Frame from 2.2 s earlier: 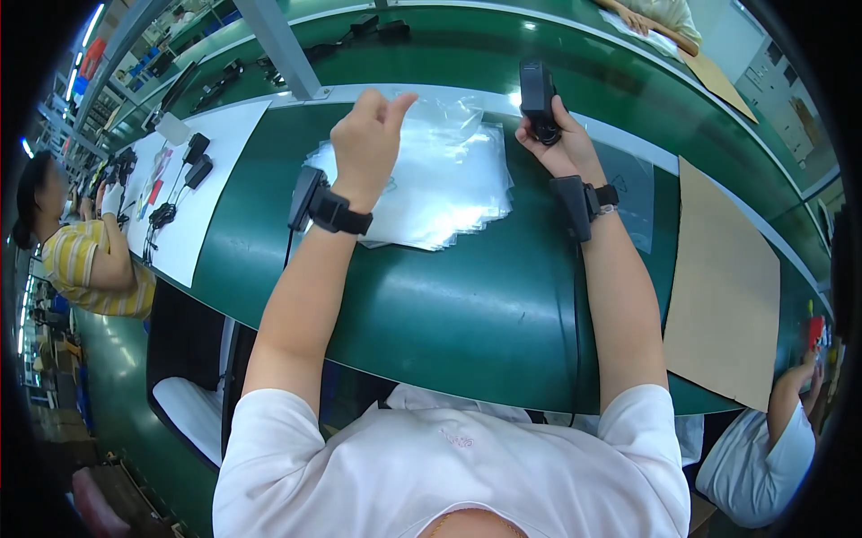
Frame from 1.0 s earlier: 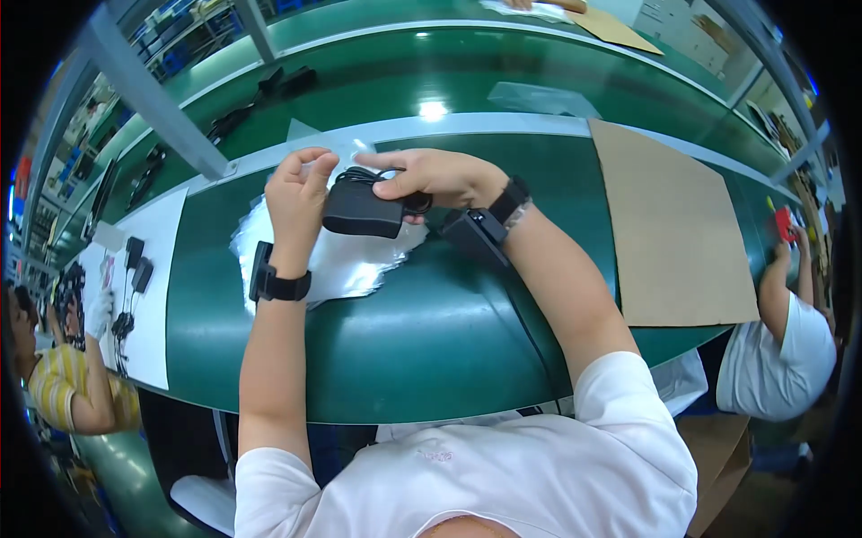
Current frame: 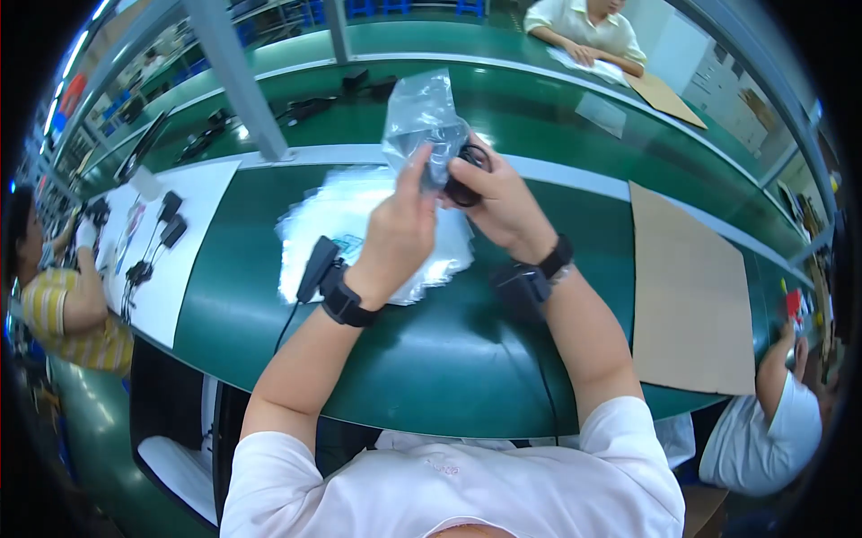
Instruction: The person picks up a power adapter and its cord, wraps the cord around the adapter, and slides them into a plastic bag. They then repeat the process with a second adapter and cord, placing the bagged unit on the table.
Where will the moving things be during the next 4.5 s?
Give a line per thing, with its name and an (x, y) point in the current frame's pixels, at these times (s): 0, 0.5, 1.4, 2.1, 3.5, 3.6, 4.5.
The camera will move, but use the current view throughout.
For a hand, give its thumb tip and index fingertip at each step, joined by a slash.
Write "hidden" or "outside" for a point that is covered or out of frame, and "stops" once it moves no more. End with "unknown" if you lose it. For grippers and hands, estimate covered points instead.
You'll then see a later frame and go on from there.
black power adapter with cord: (451, 167) (431, 142) (406, 185) (423, 155) (349, 167) (353, 173) (422, 194)
clear plastic bag: (422, 124) (411, 128) (429, 175) (439, 159) (398, 129) (402, 133) (419, 165)
left hand: (430, 197)/(421, 145) (440, 209)/(419, 143) (362, 131)/(383, 145) (415, 187)/(392, 160) (375, 171)/(367, 142) (381, 177)/(373, 148) (387, 169)/(390, 178)
right hand: (457, 158)/(446, 134) (439, 167)/(448, 125) (405, 210)/(403, 145) (431, 170)/(430, 143) (476, 145)/(451, 113) (454, 151)/(424, 129) (437, 149)/(418, 165)

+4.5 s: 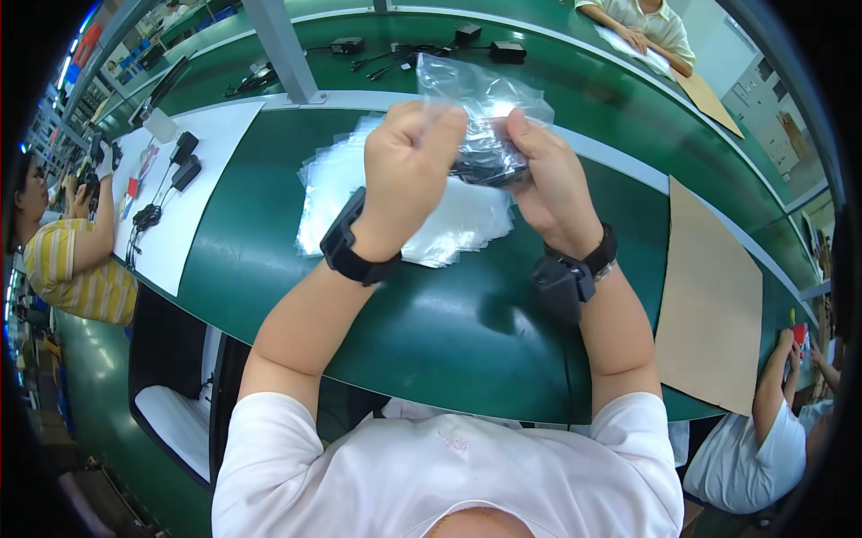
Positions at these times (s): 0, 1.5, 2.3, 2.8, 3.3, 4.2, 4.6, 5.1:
black power adapter with cord: (482, 155) hidden (305, 166) stops
clear plastic bag: (482, 124) hidden (307, 164) stops
black power adapter with cord: (466, 36) (466, 36) (469, 63) (541, 53) (588, 54) (512, 45) (356, 77) (303, 43)
left hand: (463, 122)/(462, 132) (310, 97)/(301, 88) (469, 309)/(483, 293) (480, 297)/(478, 290) (486, 288)/(484, 282) (482, 272)/(489, 256) (375, 77)/(424, 89) (354, 31)/(295, 22)
right hand: (515, 111)/(490, 123) (558, 101)/(549, 83) (483, 70)/(478, 50) outside (589, 27)/(594, 19) (608, 11)/(594, 2) (587, 159)/(562, 139) (504, 148)/(469, 141)

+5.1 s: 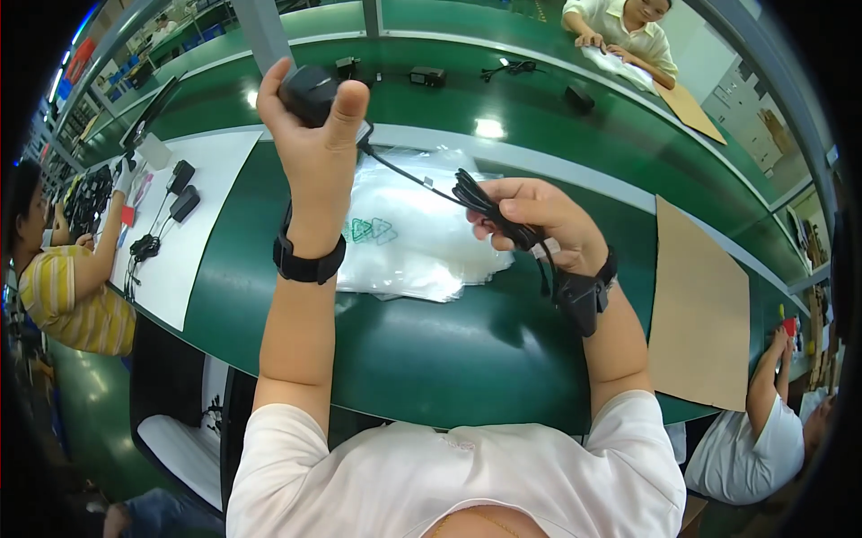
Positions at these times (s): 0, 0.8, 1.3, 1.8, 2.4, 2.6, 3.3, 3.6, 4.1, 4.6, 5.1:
black power adapter with cord: (312, 97) (448, 158) (479, 160) (497, 130) (512, 196) (458, 229) (501, 277) (450, 193) (445, 146) (709, 114) (711, 132)
left hand: (365, 90)/(299, 69) (486, 157)/(436, 128) (509, 173)/(472, 137) (514, 161)/(482, 119) (521, 203)/(510, 168) (500, 242)/(490, 191) (540, 281)/(548, 236) (522, 206)/(466, 138) (480, 138)/(432, 96) (433, 239)/(399, 225) (400, 227)/(384, 232)
right hand: (503, 198)/(468, 187) (486, 193)/(491, 136) (515, 184)/(526, 140) (533, 163)/(540, 123) (529, 166)/(523, 126) (498, 185)/(488, 168) (506, 164)/(480, 160) (541, 163)/(485, 145) (468, 194)/(488, 122) (730, 120)/(701, 99) (738, 114)/(704, 101)

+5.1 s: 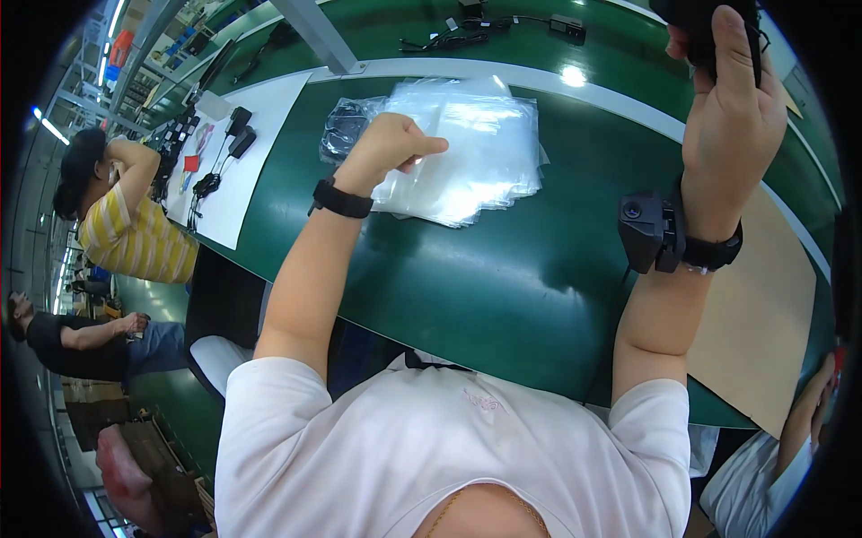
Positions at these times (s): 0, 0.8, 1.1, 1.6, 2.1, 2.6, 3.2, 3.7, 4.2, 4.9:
black power adapter with cord: (707, 27) (655, 1) (658, 11) (603, 13) (546, 61) (557, 118) (577, 159) (642, 187) (692, 271) (665, 324)
clear plastic bag: (451, 155) (416, 149) (419, 154) (440, 152) (449, 150) (467, 143) (531, 210) (564, 209) (586, 225) (605, 255)
left hand: (437, 149)/(423, 154) (378, 140)/(378, 133) (382, 128)/(369, 129) (413, 149)/(390, 153) (476, 142)/(458, 146) (489, 142)/(471, 141) (546, 214)/(532, 205) (554, 216)/(542, 213) (593, 297)/(594, 291) (602, 318)/(603, 311)
right hand: (737, 7)/(705, 2) (676, 5)/(664, 2) outside (624, 12)/(605, 7) (579, 60)/(552, 67) (584, 113)/(554, 110) (612, 160)/(580, 157) (667, 200)/(639, 180) (715, 291)/(688, 254) (686, 343)/(667, 315)

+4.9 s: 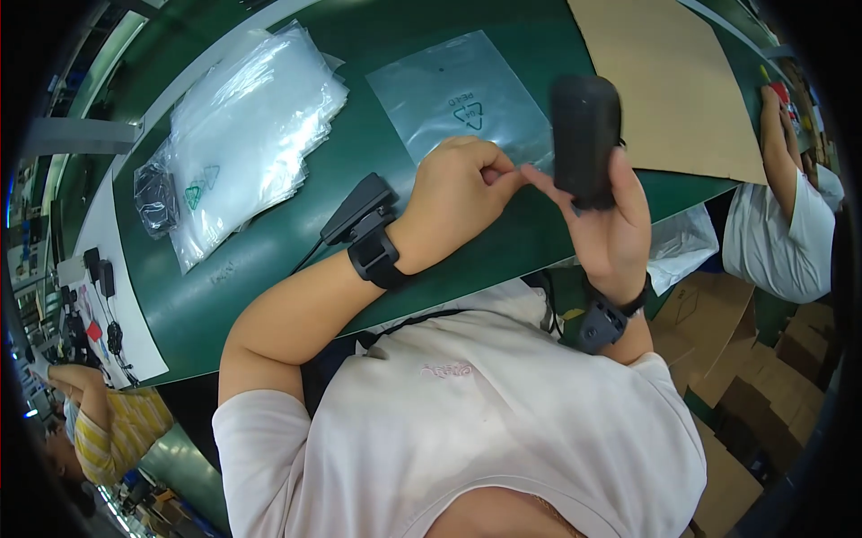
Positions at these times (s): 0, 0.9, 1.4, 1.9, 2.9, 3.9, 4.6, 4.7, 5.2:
black power adapter with cord: (586, 139) (509, 153) (412, 35) (332, 10) (130, 136) (76, 213) (126, 185) (123, 188) (139, 189)
clear plastic bag: (461, 108) (448, 53) (418, 14) (390, 4) (150, 128) (129, 112) (115, 140) (111, 151) (136, 175)
left hand: (509, 174)/(505, 166) (521, 121)/(514, 113) (528, 122)/(520, 114) outside (219, 79)/(218, 42) (189, 129)/(177, 110) (201, 104)/(222, 89) (172, 125)/(199, 115) (185, 117)/(196, 99)
right hand: (625, 145)/(581, 127) (498, 163)/(504, 125) (437, 45)/outside (392, 27)/outside (257, 73)/(239, 15) outside (223, 128)/(213, 112) (226, 95)/(221, 83) (232, 97)/(239, 124)

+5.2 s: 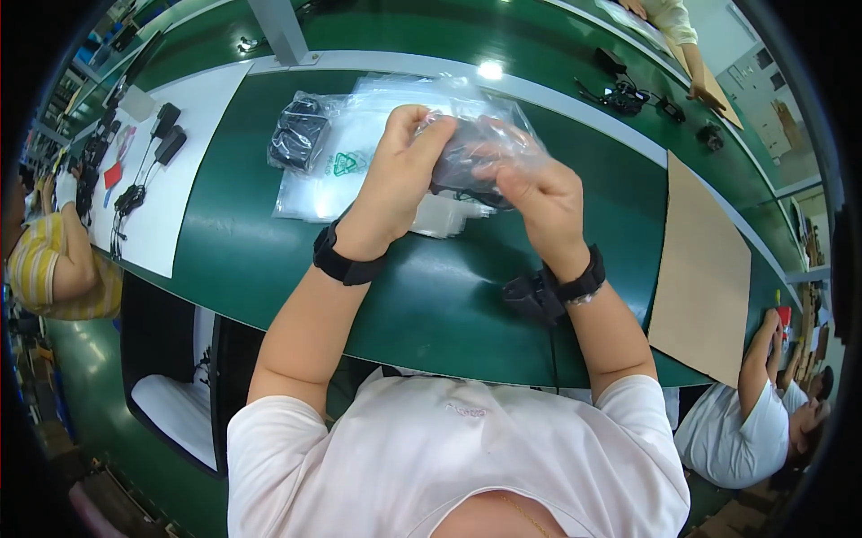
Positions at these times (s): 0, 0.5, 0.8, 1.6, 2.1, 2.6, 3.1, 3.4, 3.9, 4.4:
black power adapter with cord: (467, 161) (454, 148) (494, 43) (582, 50) stops
clear plastic bag: (478, 152) (462, 141) (490, 43) (582, 50) stops
black power adapter with cord: (610, 62) (610, 62) (610, 62) (637, 76) (441, 20) (360, 103) (371, 101) (381, 101) (382, 100) (233, 133)
left hand: (443, 120)/(441, 109) (408, 107)/(416, 109) (358, 99)/(340, 76) (390, 118)/(389, 111) (396, 90)/(474, 106) (430, 110)/(387, 75) (452, 117)/(398, 83) (455, 117)/(402, 85) (461, 133)/(402, 87) (431, 121)/(342, 82)
right hand: (513, 158)/(488, 171) (482, 142)/(484, 86) (503, 53)/(494, 40) (643, 98)/(647, 99) (647, 50)/outside (521, 106)/(516, 66) (482, 133)/(477, 80) (474, 141)/(466, 84) (457, 167)/(449, 95) (469, 145)/(447, 164)

